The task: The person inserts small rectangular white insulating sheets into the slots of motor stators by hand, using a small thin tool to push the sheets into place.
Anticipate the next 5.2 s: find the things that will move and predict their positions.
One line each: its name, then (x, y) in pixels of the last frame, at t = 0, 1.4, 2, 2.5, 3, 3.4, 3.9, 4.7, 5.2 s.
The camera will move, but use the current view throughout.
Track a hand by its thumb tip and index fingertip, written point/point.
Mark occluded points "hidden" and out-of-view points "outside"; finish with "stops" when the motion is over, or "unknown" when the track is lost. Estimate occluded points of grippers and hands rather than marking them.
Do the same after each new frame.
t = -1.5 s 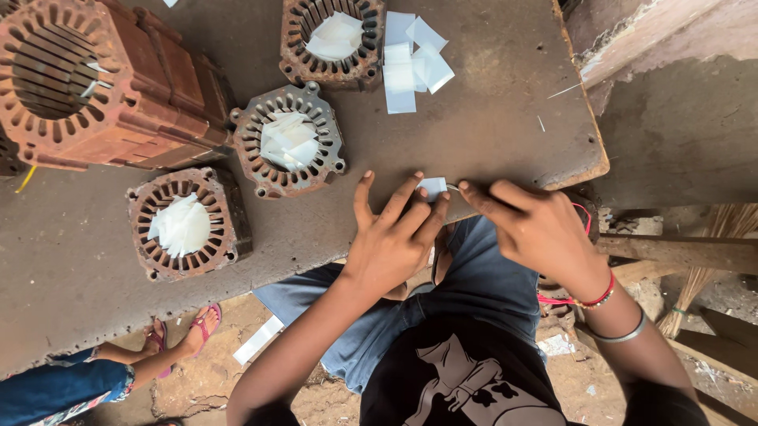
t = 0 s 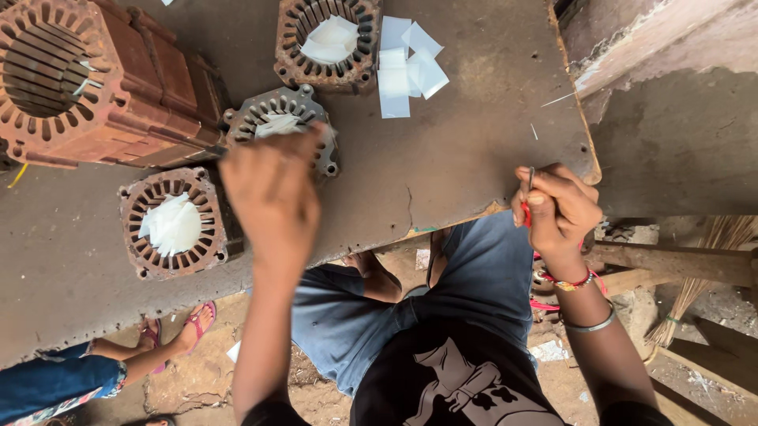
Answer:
thin metal tool with red handle: (528, 198) (530, 195) (531, 199) (531, 196) (467, 189) (465, 183) (465, 176) (466, 175) (461, 188)
small white insulating sheet: (394, 101) (394, 99) (427, 166) (432, 164) (435, 186) (437, 185) (430, 173) (437, 218) (429, 188)
left hand: (295, 164)/(313, 133) (431, 149)/(400, 108) (412, 206)/(438, 175) (423, 204)/(440, 165) (424, 219)/(448, 192) (438, 232)/(452, 192) (429, 220)/(438, 183) (433, 243)/(444, 215) (447, 216)/(444, 196)
right hand: (533, 191)/(522, 171) (534, 193)/(523, 172) (537, 195)/(524, 175) (535, 195)/(523, 175) (495, 213)/(469, 185) (495, 207)/(467, 178) (497, 206)/(468, 171) (500, 204)/(471, 168) (503, 214)/(463, 186)

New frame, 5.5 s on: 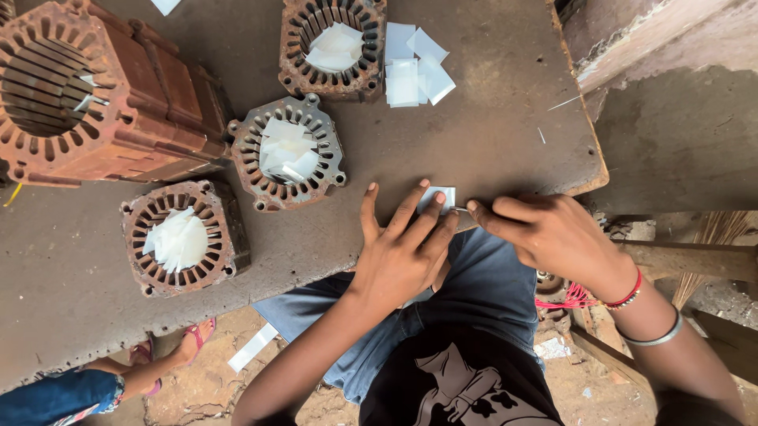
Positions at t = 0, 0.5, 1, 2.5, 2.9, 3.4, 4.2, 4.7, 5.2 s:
thin metal tool with red handle: (467, 209) (480, 191) (489, 182) (488, 190) (487, 188) (484, 183) (472, 189) (464, 200) (460, 189)
small white insulating sheet: (437, 199) (435, 199) (426, 191) (425, 235) (431, 229) (439, 211) (438, 195) stops
left hand: (446, 246)/(450, 215) (464, 243)/(448, 203) (462, 248)/(458, 206) (419, 221)/(429, 204) (419, 225)/(433, 210) (438, 207)/(434, 192) (450, 238)/(446, 206) (449, 232)/(445, 202) (446, 232)/(441, 206)
right hand: (516, 227)/(474, 210) (513, 208)/(475, 181) (518, 205)/(488, 174) (506, 212)/(487, 181) (507, 211)/(490, 179) (502, 208)/(489, 174) (505, 215)/(470, 180) (507, 226)/(464, 194) (498, 223)/(462, 183)

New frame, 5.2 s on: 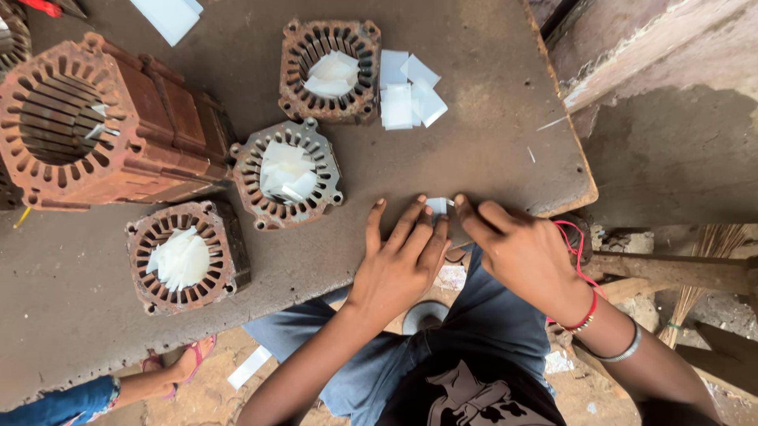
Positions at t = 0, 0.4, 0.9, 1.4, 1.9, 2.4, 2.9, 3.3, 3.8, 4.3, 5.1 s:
thin metal tool with red handle: (457, 205) (456, 206) (463, 203) (457, 221) (479, 210) stops
small white insulating sheet: (434, 207) (432, 208) (433, 210) (434, 212) (439, 224) hidden hidden hidden hidden hidden hidden
small stack of white insulating sheets: (397, 106) (397, 106) (397, 106) (397, 106) (397, 106) (397, 106) (397, 106) (397, 106) (397, 106) (397, 106) (427, 152)
left hand: (445, 246)/(439, 221) (449, 252)/(438, 211) (449, 238)/(445, 220) (453, 255)/(443, 229) (453, 268)/(451, 234) (281, 184)/(294, 163) (305, 188)/(303, 163) (315, 176)/(295, 149) (318, 175)/(296, 134) (416, 180)/(399, 140) (444, 196)/(435, 156)
right hand: (495, 237)/(459, 199) (493, 239)/(461, 202) (496, 237)/(463, 196) (503, 242)/(460, 216) (512, 231)/(474, 198) (508, 229)/(478, 198) (507, 232)/(475, 199) (505, 229)/(477, 199) stops

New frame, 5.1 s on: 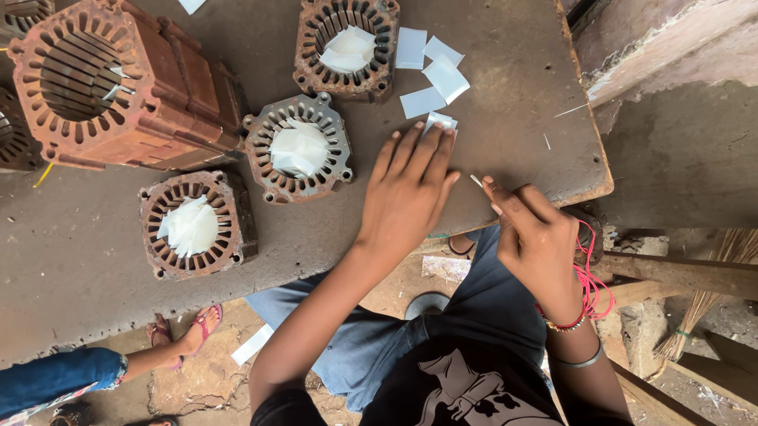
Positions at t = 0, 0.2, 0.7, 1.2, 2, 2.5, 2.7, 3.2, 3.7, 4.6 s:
thin metal tool with red handle: (488, 191) (486, 192) (487, 192) (488, 192) (486, 190) (486, 191) (485, 188) (463, 190) (459, 196) (454, 207)
small white insulating sheet: hidden hidden hidden hidden (432, 202) (417, 193) (426, 200) stops
small stack of white insulating sheets: (438, 128) (433, 127) (424, 135) stops
left hand: (453, 174)/(447, 132) (445, 154)/(438, 141) (439, 188)/(432, 179) (452, 217)/(444, 190) (428, 225)/(440, 189) (450, 217)/(436, 195) (441, 225)/(433, 201) (446, 234)/(442, 202) (445, 235)/(445, 205) (430, 234)/(435, 209)
right hand: (509, 211)/(485, 179) (511, 212)/(484, 179) (508, 211)/(485, 179) (509, 211)/(487, 179) (506, 209)/(485, 178) (509, 212)/(486, 177) (508, 212)/(486, 176) (499, 214)/(467, 182) (491, 229)/(461, 186) (485, 232)/(454, 200)

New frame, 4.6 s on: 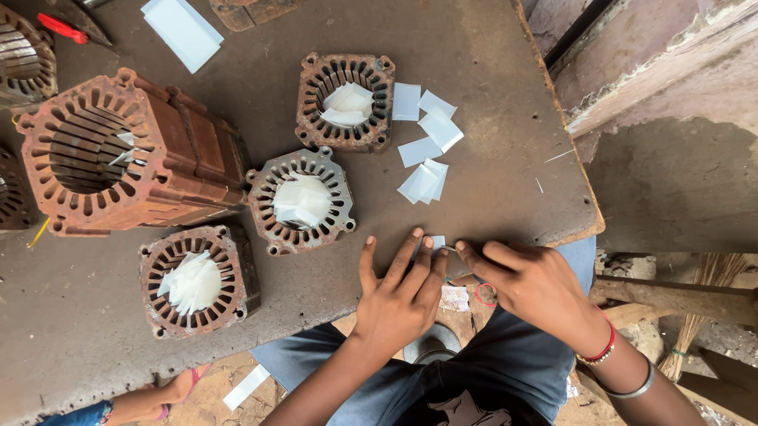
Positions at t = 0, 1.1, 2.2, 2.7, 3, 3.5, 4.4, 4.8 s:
small white insulating sheet: (432, 245) (434, 251) (436, 262) (433, 255) (438, 251) (438, 252) (433, 247) (433, 248)
right hand: (489, 273)/(458, 243) (497, 284)/(462, 247) (495, 266)/(465, 230) (494, 266)/(462, 230) (495, 264)/(462, 231) (496, 263)/(460, 235) (499, 275)/(460, 247) (501, 273)/(457, 246)

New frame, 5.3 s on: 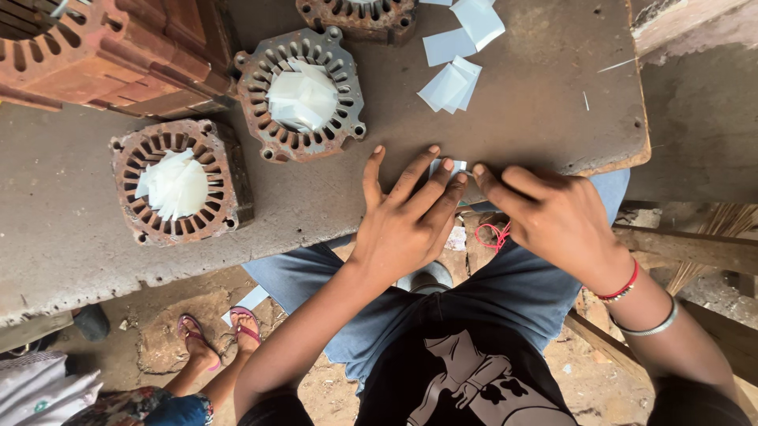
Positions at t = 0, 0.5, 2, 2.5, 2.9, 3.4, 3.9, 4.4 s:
thin metal tool with red handle: (473, 175) (470, 192) (567, 176) (565, 174) (490, 159) (474, 154) (470, 210) (487, 207)
small white insulating sheet: hidden hidden hidden (457, 138) (451, 158) (443, 152) (437, 153) (440, 165)
left hand: (451, 210)/(457, 178) (458, 212)/(453, 165) (463, 114)/(458, 85) (446, 185)/(464, 148) (455, 201)/(466, 166) (445, 194)/(458, 150) (453, 185)/(455, 156) (430, 208)/(446, 172)
right hand: (518, 202)/(475, 169) (528, 203)/(483, 192) (571, 166)/(561, 149) (572, 165)/(559, 151) (523, 188)/(495, 152) (509, 196)/(478, 154) (518, 215)/(474, 204) (538, 228)/(494, 203)

